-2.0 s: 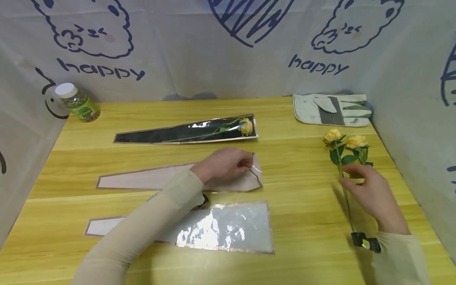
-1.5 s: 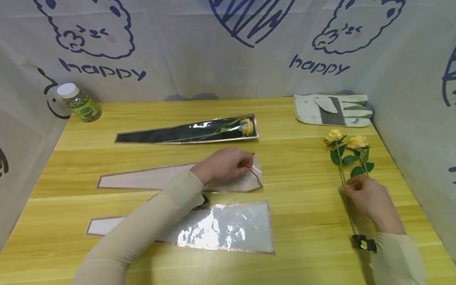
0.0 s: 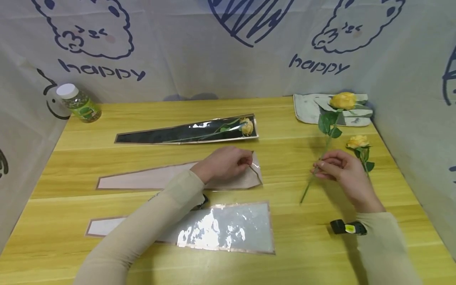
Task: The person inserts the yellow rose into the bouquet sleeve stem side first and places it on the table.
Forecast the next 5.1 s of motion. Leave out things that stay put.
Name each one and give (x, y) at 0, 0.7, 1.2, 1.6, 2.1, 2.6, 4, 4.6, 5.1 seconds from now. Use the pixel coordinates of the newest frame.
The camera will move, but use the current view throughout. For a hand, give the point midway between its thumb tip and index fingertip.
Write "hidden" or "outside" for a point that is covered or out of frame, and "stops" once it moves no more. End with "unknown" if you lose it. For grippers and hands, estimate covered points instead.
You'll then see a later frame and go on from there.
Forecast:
yellow rose: (328, 140) (319, 133) (313, 135) (304, 138) (297, 141) (291, 143) (287, 145) (287, 142) (291, 141)
pink bouquet sleeve: (178, 174) (178, 174) (178, 173) (178, 173) (180, 171) (183, 169) (187, 167) (187, 168) (190, 162)
left hand: (245, 165) (245, 166) (245, 166) (246, 167) (248, 164) (250, 159) stops
right hand: (313, 160) (299, 146) (291, 145) (284, 149) (278, 151) (271, 153) (275, 147) (283, 143) (284, 143)

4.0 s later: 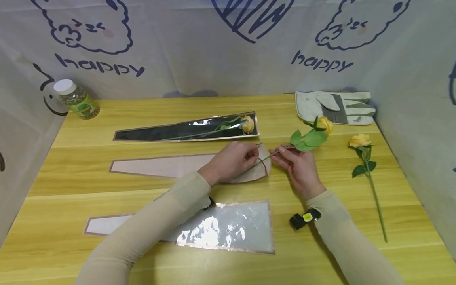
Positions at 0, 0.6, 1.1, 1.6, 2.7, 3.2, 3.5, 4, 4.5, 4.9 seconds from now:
yellow rose: (291, 146) (292, 143) (296, 142) (287, 146) (277, 149) (277, 149) (274, 151) (272, 153) stops
left hand: (254, 158) (253, 159) (254, 156) (258, 154) (257, 153) (258, 154) (260, 152) stops
right hand: (276, 146) (284, 142) (285, 142) (274, 146) (282, 140) (285, 140) (279, 142) stops

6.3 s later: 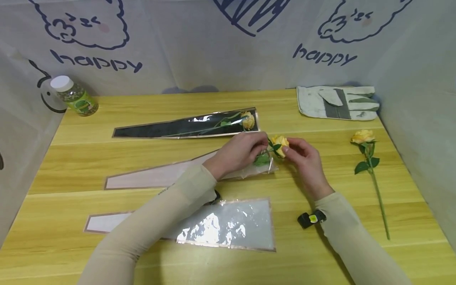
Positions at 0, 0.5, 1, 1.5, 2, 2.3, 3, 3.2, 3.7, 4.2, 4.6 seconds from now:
pink bouquet sleeve: (187, 168) (188, 162) (187, 161) (186, 161) (187, 161) (188, 160) (188, 159) (188, 158) (187, 159) (187, 159) (186, 162)
left hand: (263, 148) (263, 147) (262, 149) (260, 150) (262, 150) (263, 150) (262, 150) (262, 150) (261, 146) (259, 151) (253, 156)
right hand: (279, 144) (274, 148) (271, 151) (269, 152) (267, 153) (267, 154) (265, 157) (265, 156) (270, 154) (263, 163) (264, 169)

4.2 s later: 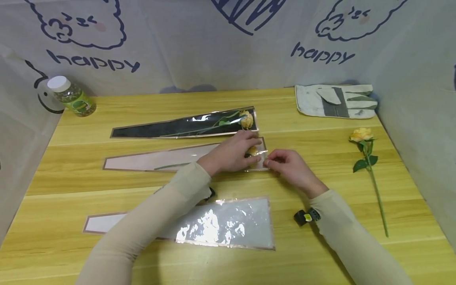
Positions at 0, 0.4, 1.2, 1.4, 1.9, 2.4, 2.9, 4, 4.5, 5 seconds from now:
white bouquet sleeve: (185, 224) (185, 224) (185, 224) (185, 224) (185, 224) (183, 223) (182, 224) (183, 217) stops
left hand: (258, 150) (252, 155) (244, 156) (242, 157) (220, 173) (204, 222) (204, 220) (202, 213) (226, 205) (259, 200)
right hand: (261, 162) (263, 168) (263, 168) (265, 166) (274, 180) (271, 203) (266, 208) stops

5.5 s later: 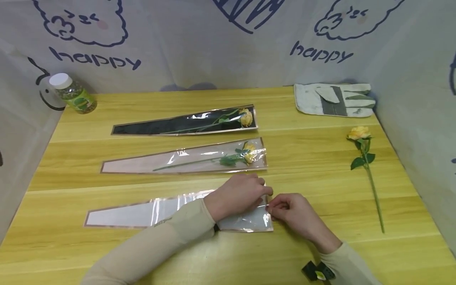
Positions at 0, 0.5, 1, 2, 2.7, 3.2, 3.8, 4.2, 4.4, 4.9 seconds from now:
white bouquet sleeve: (182, 209) (180, 215) (183, 210) (183, 220) (182, 201) (182, 202) (183, 207) stops
left hand: (261, 194) (258, 194) (257, 194) (254, 192) (254, 189) stops
right hand: (264, 206) (264, 206) (266, 206) (270, 201) (266, 204) (268, 207) (269, 203) (285, 191) (321, 173) (365, 177)

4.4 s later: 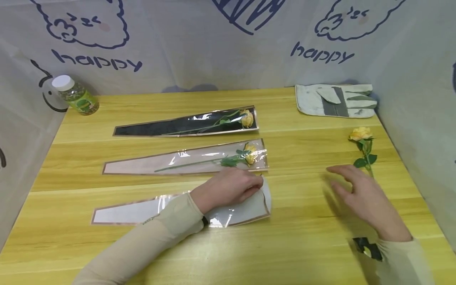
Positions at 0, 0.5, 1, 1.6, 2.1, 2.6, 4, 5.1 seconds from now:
yellow rose: (370, 168) (370, 168) (367, 169) (355, 161) (341, 155) (341, 155) (322, 159) (293, 167)
right hand: (322, 173) (367, 178) (362, 181) (343, 171) (324, 167) (320, 164) (296, 167) (279, 167)

